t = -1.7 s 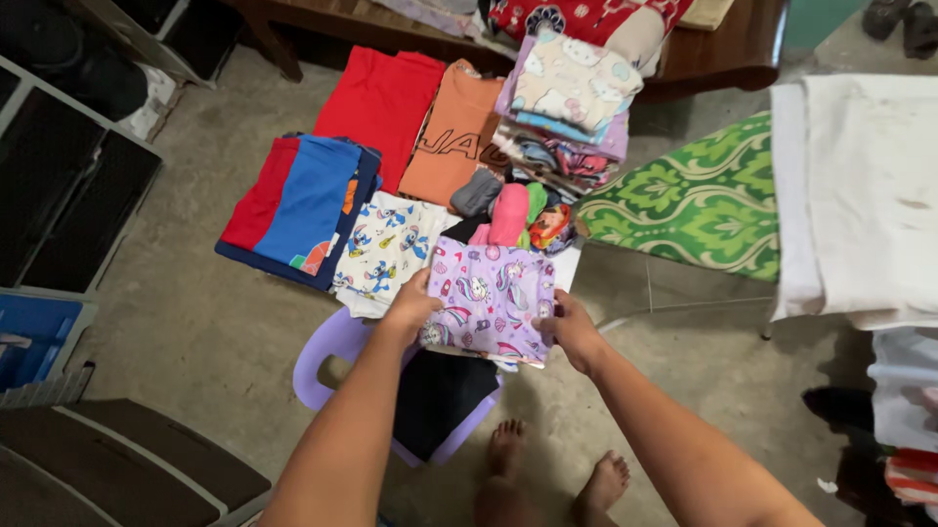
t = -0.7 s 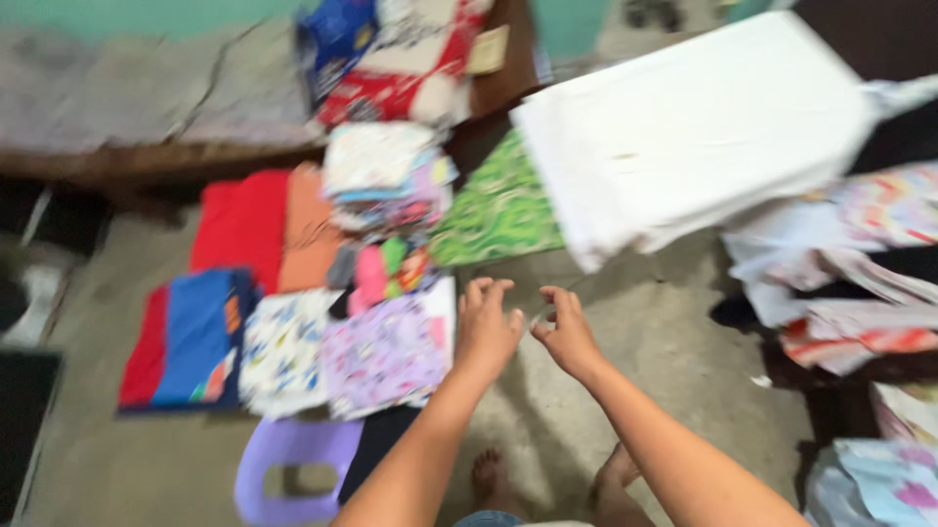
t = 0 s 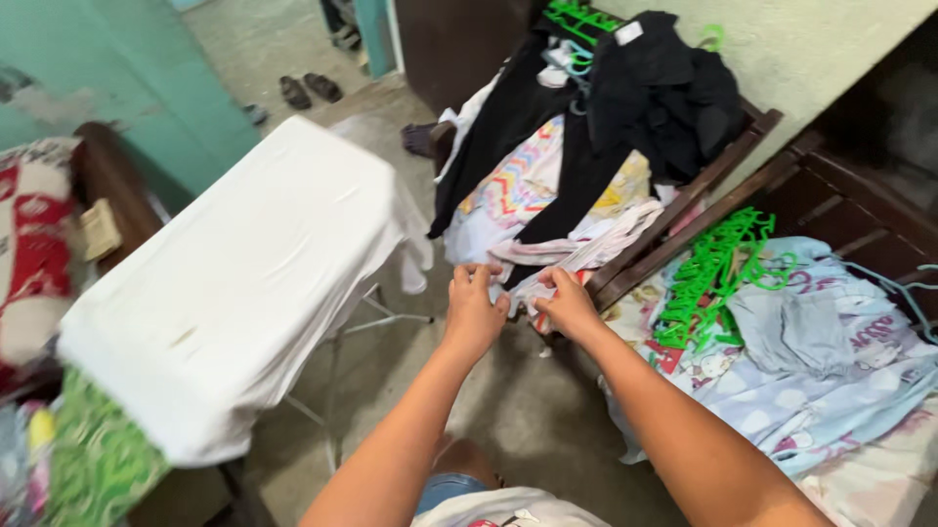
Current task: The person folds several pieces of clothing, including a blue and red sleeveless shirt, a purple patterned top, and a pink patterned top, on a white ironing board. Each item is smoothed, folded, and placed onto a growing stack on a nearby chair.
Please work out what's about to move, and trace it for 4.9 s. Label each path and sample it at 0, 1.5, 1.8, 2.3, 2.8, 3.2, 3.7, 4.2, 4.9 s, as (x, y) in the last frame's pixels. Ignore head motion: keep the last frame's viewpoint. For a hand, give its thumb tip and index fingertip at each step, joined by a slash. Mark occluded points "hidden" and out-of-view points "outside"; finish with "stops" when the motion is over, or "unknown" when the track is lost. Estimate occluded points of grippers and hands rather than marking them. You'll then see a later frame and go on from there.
pink princess-print tank top: (579, 249) (582, 213) (574, 99) (601, 39) (631, 42) (602, 48) (445, 138) (279, 241) (271, 193)
white and pink floral garment: (572, 266) (548, 209) (595, 125) (625, 81) (641, 61) (633, 61) (633, 61) (633, 61) hidden
left hand: (504, 299)/(497, 272) (552, 204)/(548, 194) (574, 109)/(572, 97) (610, 89)/(606, 77) (619, 74)/(619, 50) (565, 83)/(556, 55) (386, 170)/(393, 180) (229, 289)/(233, 282) (252, 253)/(251, 251)
right hand: (533, 301)/(543, 278) (583, 220)/(576, 209) (612, 111)/(615, 90) (630, 78)/(651, 41) (647, 49)/(656, 38) (639, 22)/(638, 21) (465, 100)/(465, 101) (300, 220)/(290, 203) (275, 224)/(283, 216)

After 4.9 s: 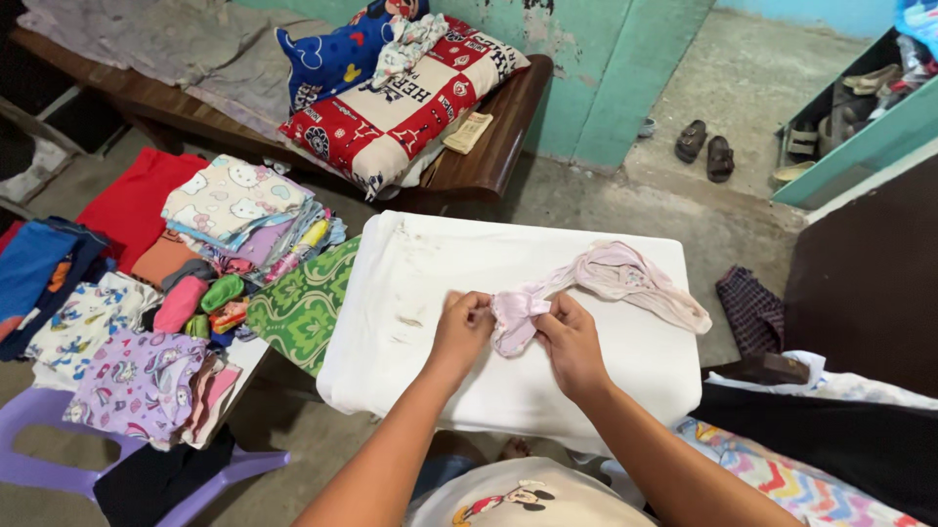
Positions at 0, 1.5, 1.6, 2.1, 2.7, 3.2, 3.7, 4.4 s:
pink princess-print tank top: (564, 285) (462, 286) (467, 287) (478, 305) (485, 298) (509, 299) (474, 301) (488, 314)
left hand: (493, 311)/(495, 305) (378, 239)/(388, 235) (387, 241)/(396, 236) (439, 271)/(454, 268) (432, 273)/(441, 260) (447, 314)/(443, 293) (446, 275)/(463, 269) (442, 295)/(460, 300)
right hand: (534, 315)/(547, 318) (493, 295)/(507, 294) (533, 293)/(534, 282) (471, 311)/(479, 301) (528, 286)/(523, 273) (583, 269)/(576, 263) (526, 307)/(525, 297) (565, 297)/(560, 290)

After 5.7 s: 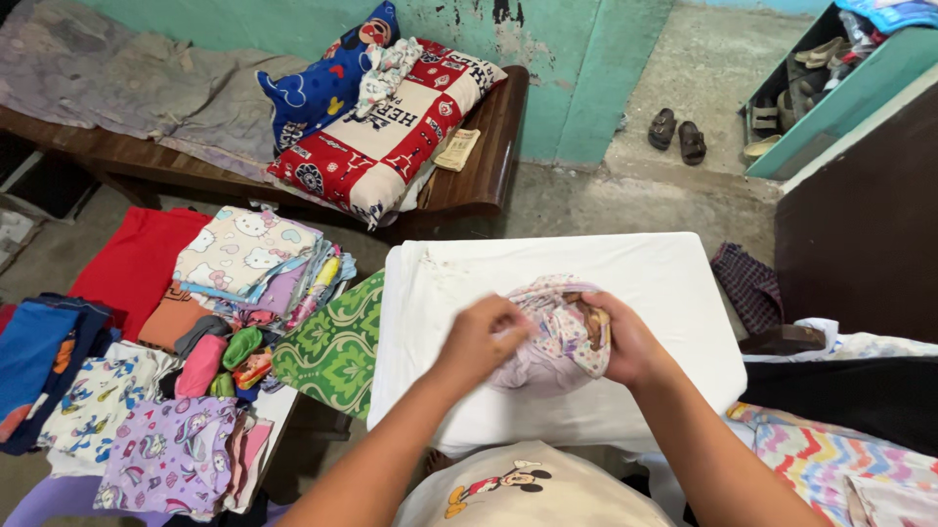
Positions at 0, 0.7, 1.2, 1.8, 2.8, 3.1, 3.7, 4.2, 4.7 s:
pink princess-print tank top: (550, 337) (533, 310) (557, 325) (543, 310) (569, 312) (542, 318) (548, 322) (516, 307) (505, 321)
left hand: (526, 329)/(511, 318) (446, 282)/(461, 293) (490, 341)/(488, 351) (454, 324)/(444, 312) (487, 330)/(468, 320) (471, 279)/(480, 287) (437, 293)/(440, 299) (453, 302)/(441, 282) (479, 313)/(466, 290)
right hand: (586, 295)/(555, 296) (632, 275)/(596, 269) (644, 294)/(639, 245) (653, 288)/(655, 267) (686, 245)/(658, 251) (646, 261)/(642, 239) (669, 286)/(662, 295) (572, 345)/(562, 317) (604, 300)/(595, 293)

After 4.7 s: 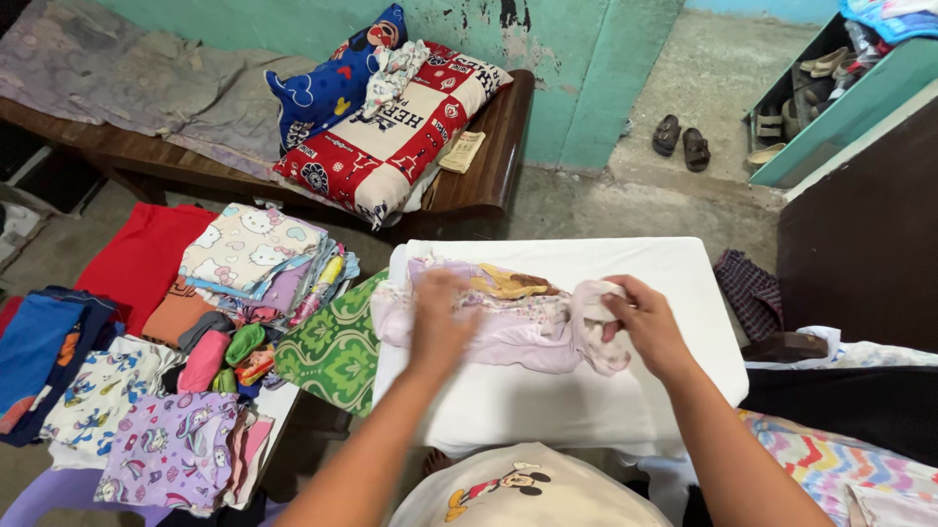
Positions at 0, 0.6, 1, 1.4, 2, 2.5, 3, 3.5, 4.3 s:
pink princess-print tank top: (506, 319) (516, 322) (542, 320) (525, 319) (482, 308) (543, 338) (487, 353) (501, 336) (509, 313)
left hand: (480, 311)/(467, 288) (479, 274)/(476, 263) (465, 288)/(468, 280) (456, 315)/(464, 312) (536, 335)/(533, 303) (504, 266)/(535, 267) (417, 312)/(419, 313) (393, 274)/(394, 274) (415, 289)/(425, 297)
right hand: (605, 300)/(595, 292) (609, 279)/(598, 289) (634, 275)/(635, 282) (600, 321)/(600, 306) (558, 302)/(548, 301) (588, 324)/(576, 290) (599, 295)/(588, 290) (614, 251)/(607, 253) (612, 277)/(606, 264)

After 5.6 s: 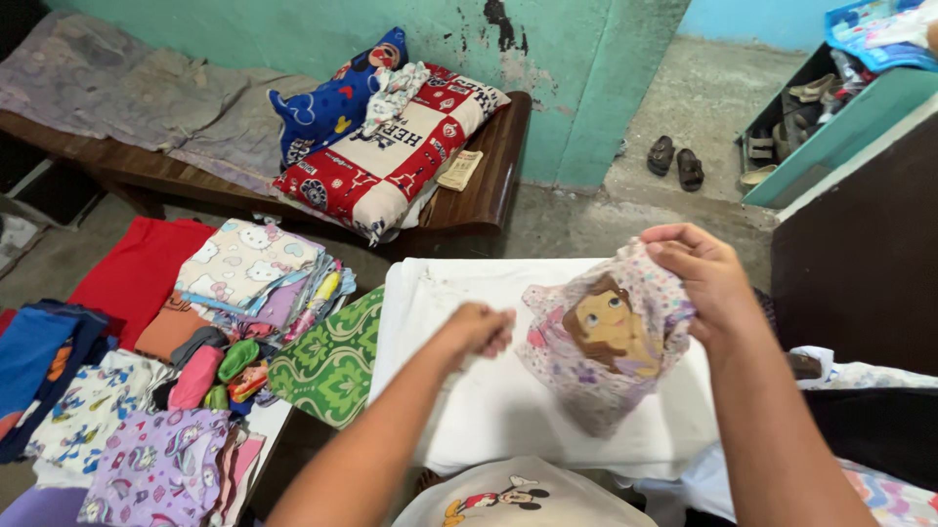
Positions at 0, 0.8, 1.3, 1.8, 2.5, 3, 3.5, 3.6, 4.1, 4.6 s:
pink princess-print tank top: (608, 337) (634, 321) (627, 326) (571, 297) (535, 292) (523, 345) (531, 376) (530, 375) (538, 373) (527, 370)
left hand: (516, 311)/(508, 330) (477, 294)/(478, 296) (571, 361)/(579, 371) (461, 221)/(454, 222) (428, 335)/(429, 302) (455, 371)/(443, 343) (467, 338)/(456, 343) (483, 319)/(471, 321) (502, 327)/(505, 312) (464, 307)/(472, 298)
right hand: (653, 247)/(647, 238) (703, 235)/(697, 224) (681, 237)/(675, 226) (698, 233)/(694, 219) (646, 314)/(631, 296) (596, 373)/(599, 360) (582, 331)/(597, 343) (563, 332)/(589, 333) (604, 308)/(593, 313) (574, 305)/(566, 291)

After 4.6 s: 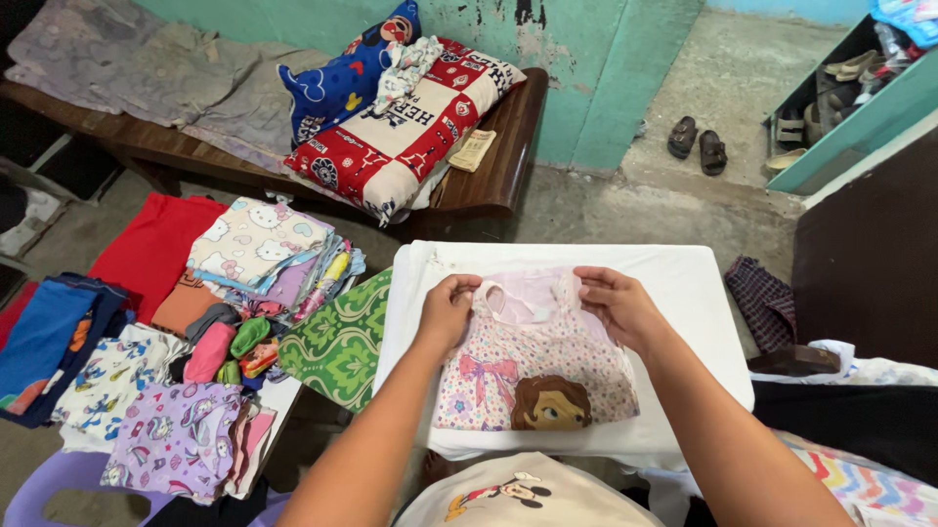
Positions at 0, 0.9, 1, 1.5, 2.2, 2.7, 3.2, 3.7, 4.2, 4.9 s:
pink princess-print tank top: (535, 356) (539, 348) (537, 346) (533, 338) (542, 339) (537, 334) (543, 338) (532, 323) (529, 330) (532, 332)
left hand: (473, 291)/(481, 282) (449, 300)/(438, 290) (445, 286)/(440, 281) (441, 268)/(439, 267) (523, 319)/(529, 312) (544, 378)/(564, 350) (499, 281)/(486, 271) (498, 291)/(493, 275) (517, 349)/(513, 313) (523, 328)/(506, 282)
right hand: (586, 292)/(578, 277) (605, 274)/(610, 264) (603, 273)/(606, 270) (627, 263)/(625, 260) (600, 284)/(575, 279) (605, 269)/(598, 259) (599, 266)/(596, 265) (565, 295)/(577, 265) (599, 323)/(610, 310) (556, 347)/(567, 306)

